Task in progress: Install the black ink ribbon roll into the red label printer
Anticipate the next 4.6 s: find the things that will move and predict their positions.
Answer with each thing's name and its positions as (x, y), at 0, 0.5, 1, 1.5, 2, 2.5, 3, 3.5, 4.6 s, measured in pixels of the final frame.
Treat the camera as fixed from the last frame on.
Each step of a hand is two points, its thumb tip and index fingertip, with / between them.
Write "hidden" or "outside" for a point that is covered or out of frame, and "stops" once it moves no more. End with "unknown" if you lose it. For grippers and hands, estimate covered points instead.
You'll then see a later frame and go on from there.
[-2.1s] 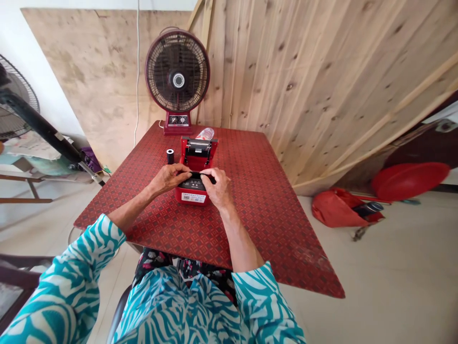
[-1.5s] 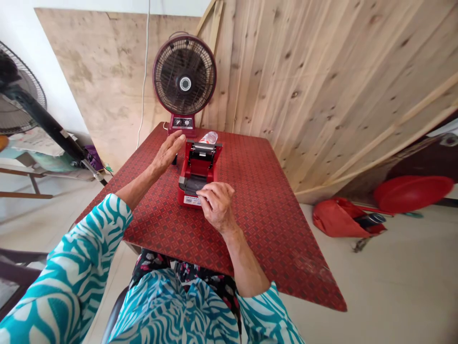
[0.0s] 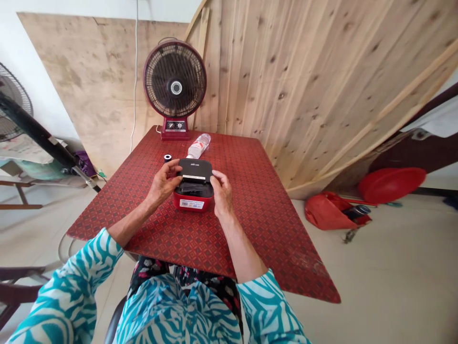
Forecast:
black ink ribbon roll: hidden hidden hidden hidden (191, 177) (191, 177) (187, 176) (189, 176) (115, 187)
left hand: (182, 178)/(178, 162) (181, 176)/(176, 163) (178, 180)/(180, 170) (176, 184)/(179, 171) (176, 183)/(177, 172) (195, 168)/(200, 168) (189, 177)/(193, 177) (190, 180)/(192, 178) (123, 175)/(124, 169)

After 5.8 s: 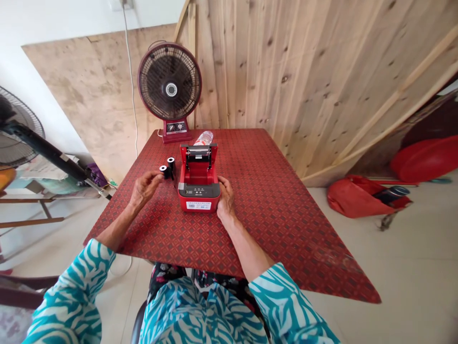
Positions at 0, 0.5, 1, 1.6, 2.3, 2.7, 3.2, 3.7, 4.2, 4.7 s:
black ink ribbon roll: (171, 164) (171, 164) (171, 164) (166, 160) (158, 155) (191, 183) (206, 176) (165, 175) (184, 178) (198, 176)
left hand: (163, 176)/(162, 176) (185, 185)/(182, 182) (169, 161)/(166, 159) (178, 162)/(173, 157) (161, 153)/(156, 154) (194, 181)/(188, 179) (189, 182)/(193, 172) (163, 173)/(164, 174) (189, 175)/(183, 169) (202, 176)/(195, 170)
right hand: (218, 183)/(214, 178) (217, 183)/(213, 177) (217, 183)/(214, 178) (217, 183)/(213, 177) (218, 180)/(213, 176) (206, 194)/(208, 174) (217, 182)/(214, 172) (214, 183)/(211, 173) (218, 178)/(216, 174) (218, 179)/(214, 172)

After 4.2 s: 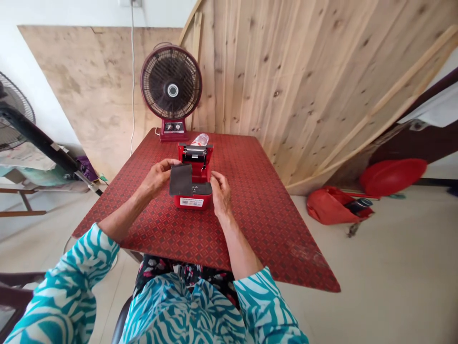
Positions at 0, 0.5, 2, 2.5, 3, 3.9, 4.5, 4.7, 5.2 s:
black ink ribbon roll: (180, 174) (195, 173) (219, 183) (196, 175) (194, 171) (193, 172) (188, 184) (190, 187) (190, 188)
left hand: (186, 170)/(180, 165) (199, 173)/(192, 167) (209, 195)/(218, 171) (197, 186)/(193, 175) (194, 177)/(188, 172) (193, 175)/(191, 177) (169, 167)/(170, 162) (175, 164)/(172, 156) (182, 140)/(185, 139)

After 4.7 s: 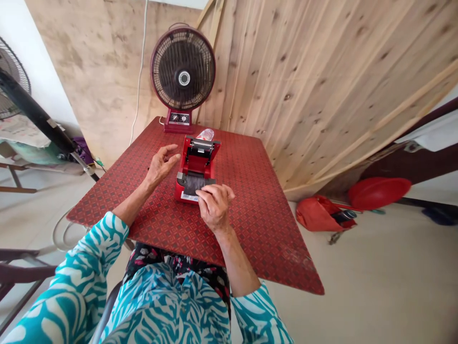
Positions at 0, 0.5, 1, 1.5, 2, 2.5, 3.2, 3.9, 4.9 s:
black ink ribbon roll: (195, 181) (195, 182) (194, 183) (194, 177) (194, 177) (194, 177) (194, 177) (191, 169) (200, 170)
left hand: (180, 155)/(177, 147) (191, 132)/(193, 130) (187, 167)/(187, 152) (183, 169)/(180, 154) (185, 171)/(182, 155) (182, 178)/(186, 158) (182, 178)/(182, 156) (183, 171)/(186, 163) (193, 174)/(197, 175)
right hand: (200, 194)/(196, 193) (201, 196)/(196, 196) (202, 197)/(196, 196) (221, 175)/(223, 169) (214, 174)/(218, 166) (217, 175)/(219, 167) (224, 178)/(219, 171) (219, 179)/(212, 174) (214, 178)/(210, 172)

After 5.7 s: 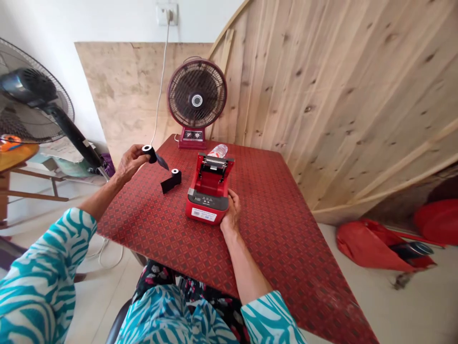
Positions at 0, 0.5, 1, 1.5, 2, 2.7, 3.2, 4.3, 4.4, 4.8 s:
black ink ribbon roll: (176, 176) (176, 176) (176, 176) (175, 168) (202, 192) (211, 198) (217, 199) (217, 195) (215, 195) (212, 188)
black ink ribbon roll: (150, 154) (163, 169) stops
left hand: (151, 157)/(147, 150) (164, 172)/(164, 168) (172, 175)/(179, 167) (176, 162)/(177, 156) (191, 194)/(192, 175) (198, 201)/(200, 183) (200, 206)/(206, 196) (211, 204)/(208, 190) (213, 201)/(205, 191) (212, 195)/(199, 188)
right hand: (227, 195)/(225, 190) (228, 195)/(227, 191) (228, 195)/(226, 190) (228, 194)/(225, 189) (228, 193)/(224, 188) (221, 205)/(229, 188) (221, 203)/(220, 185) (229, 197)/(207, 191) (230, 199)/(207, 190) (218, 205)/(215, 186)

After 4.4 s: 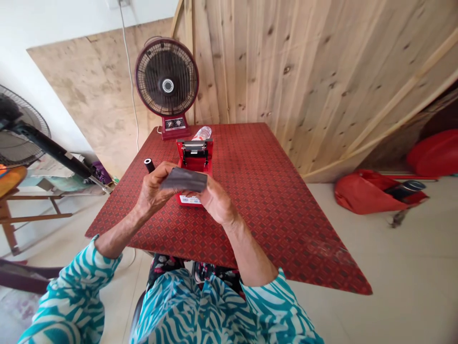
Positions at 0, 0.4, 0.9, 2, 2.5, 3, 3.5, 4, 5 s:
red label printer with black lid: (194, 166) (194, 166) (194, 166) (194, 166) (194, 166) (194, 166) (194, 166) (184, 183) (190, 182)
black ink ribbon roll: (190, 181) (187, 174) (183, 163) (192, 168) (191, 173) (192, 182) (193, 184) (194, 185) hidden
left hand: (189, 187)/(183, 179) (188, 181)/(178, 177) (183, 169)/(179, 161) (193, 173)/(193, 176) (190, 177)/(195, 174) (172, 160)/(174, 157) unknown
right hand: (206, 181)/(186, 177) (195, 189)/(192, 171) (227, 169)/(215, 164) (199, 180)/(204, 162) (197, 174)/(196, 174) (199, 198)/(193, 199) (201, 202)/(192, 204) (201, 201)/(193, 201) (210, 175)/(212, 166)

